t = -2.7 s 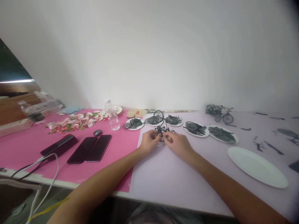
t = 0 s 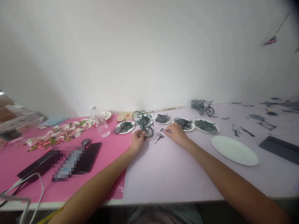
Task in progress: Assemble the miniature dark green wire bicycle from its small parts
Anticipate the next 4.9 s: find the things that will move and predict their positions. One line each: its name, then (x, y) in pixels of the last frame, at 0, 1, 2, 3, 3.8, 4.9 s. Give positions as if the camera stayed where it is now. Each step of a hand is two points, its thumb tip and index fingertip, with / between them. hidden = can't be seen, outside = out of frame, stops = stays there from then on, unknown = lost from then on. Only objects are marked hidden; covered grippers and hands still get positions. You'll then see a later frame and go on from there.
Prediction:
right hand: (164, 131)/(165, 132) (159, 132)/(158, 131) (158, 133)/(158, 133) (154, 137)/(154, 138) (155, 137)/(156, 139) (155, 139)/(156, 141)

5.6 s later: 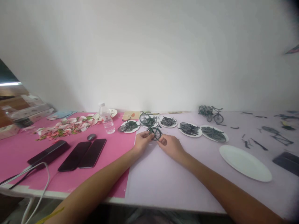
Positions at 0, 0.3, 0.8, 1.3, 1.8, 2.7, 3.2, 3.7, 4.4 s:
right hand: (159, 143)/(161, 144) (159, 141)/(160, 143) (159, 141)/(160, 143) (158, 140)/(160, 142) (158, 140)/(160, 142) (161, 134)/(163, 142) (171, 134)/(170, 136) (168, 137)/(168, 139) (168, 137)/(168, 138)

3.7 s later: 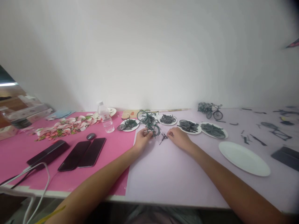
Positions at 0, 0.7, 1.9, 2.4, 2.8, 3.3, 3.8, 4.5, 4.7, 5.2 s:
right hand: (168, 135)/(168, 136) (168, 135)/(168, 136) (166, 131)/(163, 129) (166, 130)/(165, 131) (162, 134)/(162, 134) stops

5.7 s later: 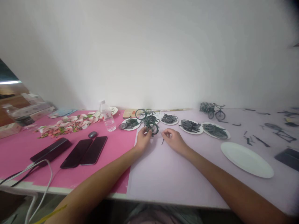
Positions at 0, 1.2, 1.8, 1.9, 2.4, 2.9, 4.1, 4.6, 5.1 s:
miniature dark green wire bicycle: (148, 122) (153, 123) (152, 123) (152, 124) (153, 123) (153, 123) (152, 123) (151, 122) (136, 115)
left hand: (153, 129)/(151, 129) (157, 132)/(156, 133) (157, 132)/(155, 132) (157, 132)/(155, 132) (157, 132)/(156, 133) (158, 133)/(155, 134) (159, 133)/(156, 134) (156, 131)/(155, 133) (145, 122)/(143, 123)
right hand: (162, 133)/(163, 135) (160, 136)/(159, 136) (161, 134)/(160, 135) (161, 134)/(160, 135) (161, 135)/(160, 135) (161, 135)/(160, 136) (172, 123)/(172, 127) (179, 132)/(178, 133) (175, 134)/(176, 135)

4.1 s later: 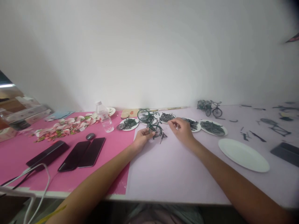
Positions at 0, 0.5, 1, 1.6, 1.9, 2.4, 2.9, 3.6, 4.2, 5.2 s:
miniature dark green wire bicycle: (150, 123) (149, 121) (134, 115) (140, 118) (141, 119) (144, 120) stops
left hand: (156, 132)/(154, 134) (154, 131)/(153, 133) (143, 121)/(141, 123) (147, 125)/(144, 126) (148, 126)/(146, 128) (151, 128)/(149, 129) stops
right hand: (170, 122)/(170, 125) (177, 130)/(176, 131) (174, 132)/(174, 134) (168, 135)/(169, 136) (166, 132)/(164, 131) (162, 135)/(158, 132) (162, 134)/(159, 134) (164, 134)/(163, 137) (164, 136)/(165, 138) (165, 137)/(164, 139)

